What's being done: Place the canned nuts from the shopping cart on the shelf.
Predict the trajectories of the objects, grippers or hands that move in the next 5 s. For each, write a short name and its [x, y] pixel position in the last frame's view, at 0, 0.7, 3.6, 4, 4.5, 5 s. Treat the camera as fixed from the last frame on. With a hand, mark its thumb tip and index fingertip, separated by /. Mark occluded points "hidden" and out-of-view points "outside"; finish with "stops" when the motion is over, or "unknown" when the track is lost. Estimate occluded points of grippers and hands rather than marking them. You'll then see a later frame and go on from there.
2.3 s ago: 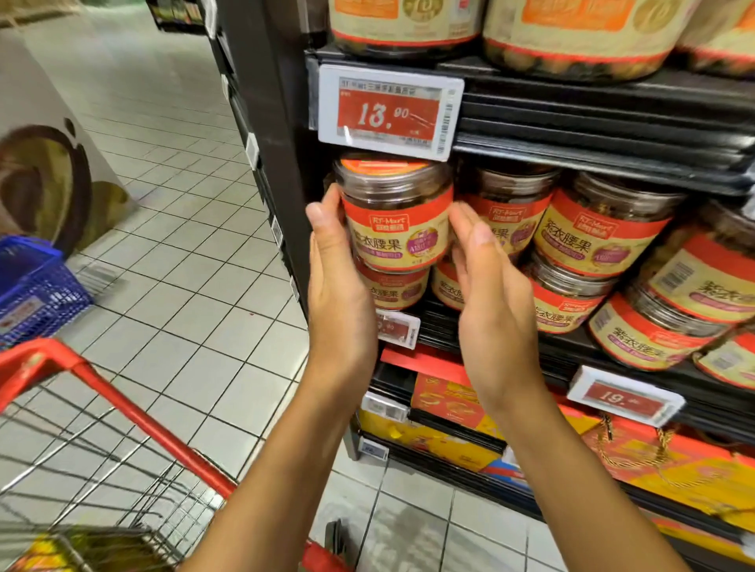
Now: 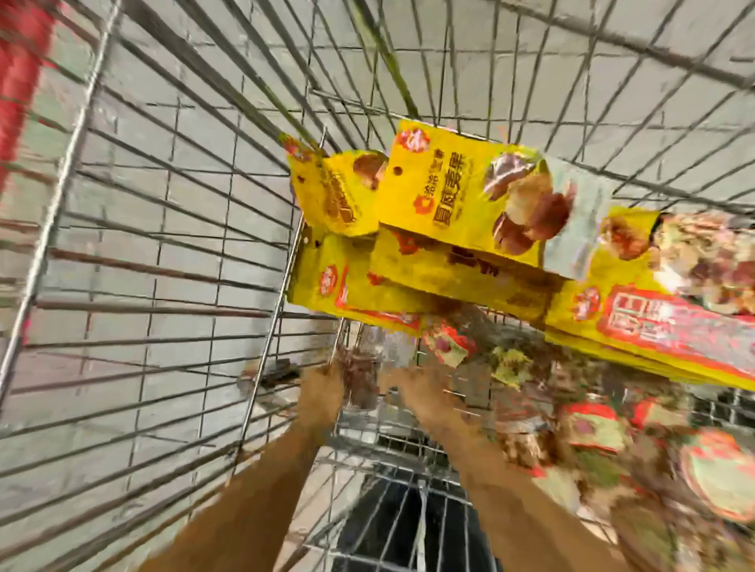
cashew jar with red and yellow label: [361, 380] [377, 374] hidden hidden hidden hidden

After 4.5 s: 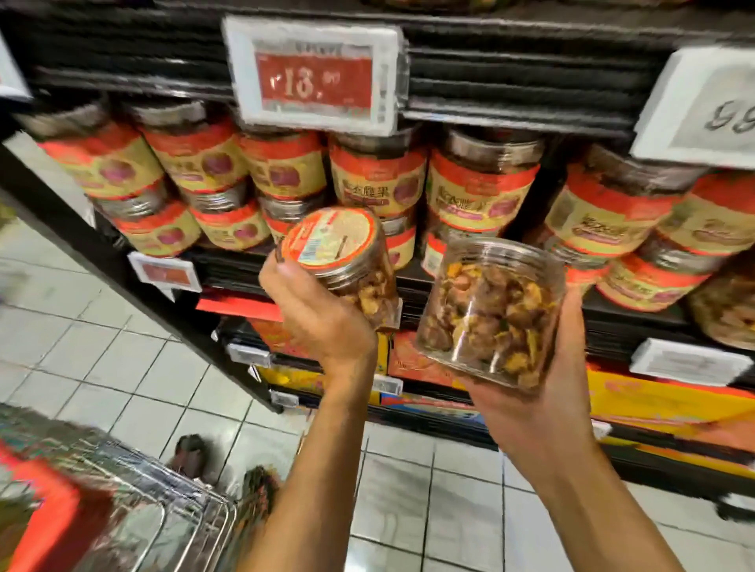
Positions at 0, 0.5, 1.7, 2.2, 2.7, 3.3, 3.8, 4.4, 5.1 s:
cashew jar with red and yellow label: [342, 265] [381, 231] [371, 244] stops
cashew jar with red and yellow label: [491, 311] [503, 334] [386, 280] [406, 296] [369, 202] [371, 173] [376, 180] stops
left hand: [288, 262]/[285, 245] [378, 250]/[331, 233] [359, 231]/[386, 238] [336, 251]/[354, 263] [286, 200]/[326, 176] [319, 213]/[332, 185] [220, 288]/[261, 283] unknown
right hand: [563, 291]/[496, 265] [577, 304]/[501, 276] [510, 259]/[413, 244] [477, 246]/[420, 245] [471, 170]/[424, 157] [432, 196]/[401, 170] [376, 236]/[323, 256] unknown

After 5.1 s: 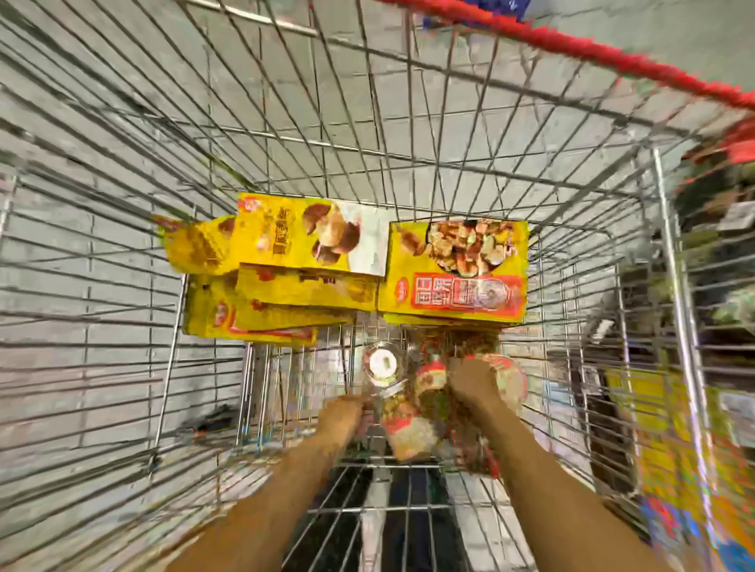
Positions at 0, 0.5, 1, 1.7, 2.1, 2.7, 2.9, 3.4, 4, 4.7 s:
cashew jar with red and yellow label: [382, 363] [382, 363] [361, 346] [381, 338] hidden hidden hidden hidden hidden hidden
cashew jar with red and yellow label: [432, 387] [432, 387] [393, 378] [528, 392] hidden hidden hidden hidden outside outside

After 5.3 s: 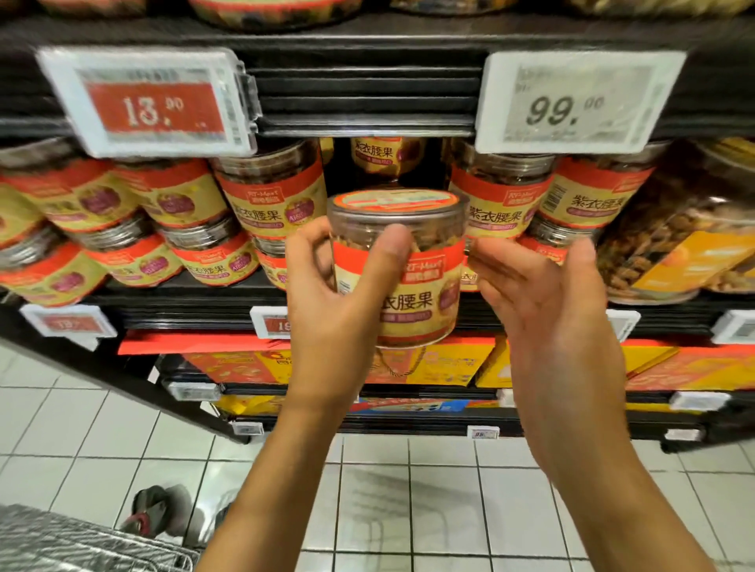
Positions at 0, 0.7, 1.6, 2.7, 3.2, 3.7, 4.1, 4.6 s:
cashew jar with red and yellow label: [398, 267] [397, 197] [392, 190] stops
left hand: [398, 238]/[359, 213] [318, 182]/[376, 180] [308, 262]/[331, 243] unknown
right hand: [565, 241]/[461, 247] [467, 233]/[442, 191] [478, 242]/[421, 253] unknown

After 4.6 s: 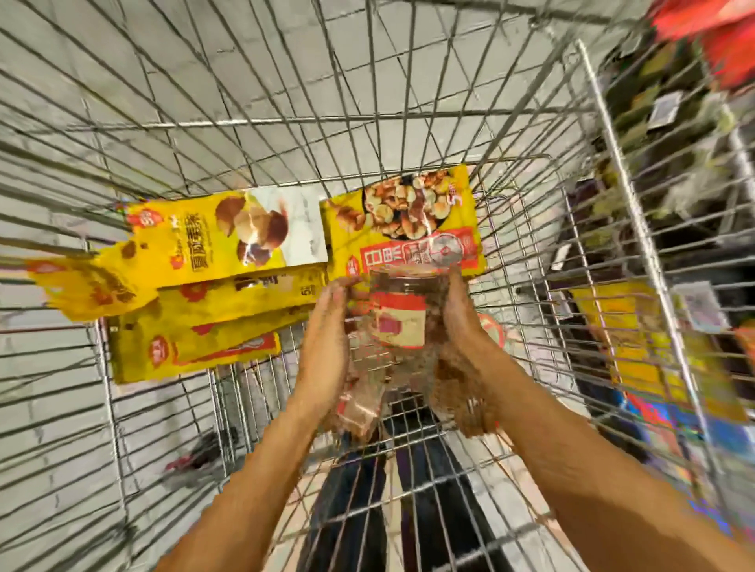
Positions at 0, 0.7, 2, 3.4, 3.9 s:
cashew jar with red and yellow label: [491, 334] [476, 340] [472, 438] outside outside
cashew jar with red and yellow label: [408, 307] [420, 195] outside outside outside
left hand: [341, 283]/[364, 283] [456, 324]/[448, 318] [380, 220]/[598, 327] outside outside
right hand: [452, 262]/[414, 274] [465, 148]/[440, 204] outside outside outside

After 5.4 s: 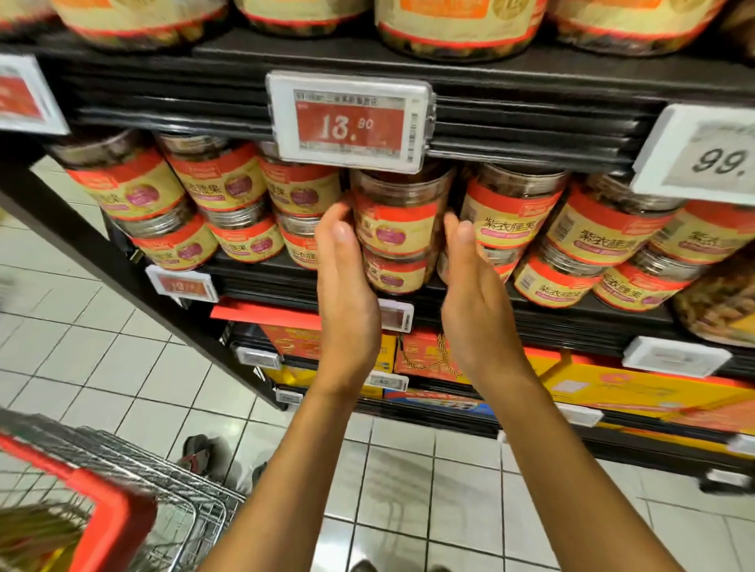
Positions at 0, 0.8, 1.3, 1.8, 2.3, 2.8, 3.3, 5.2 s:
left hand: [337, 226]/[356, 198] [337, 260]/[369, 244] [333, 282]/[354, 263] outside unknown
right hand: [466, 231]/[435, 208] [438, 272]/[409, 256] [441, 272]/[410, 271] [255, 432]/[197, 490] unknown

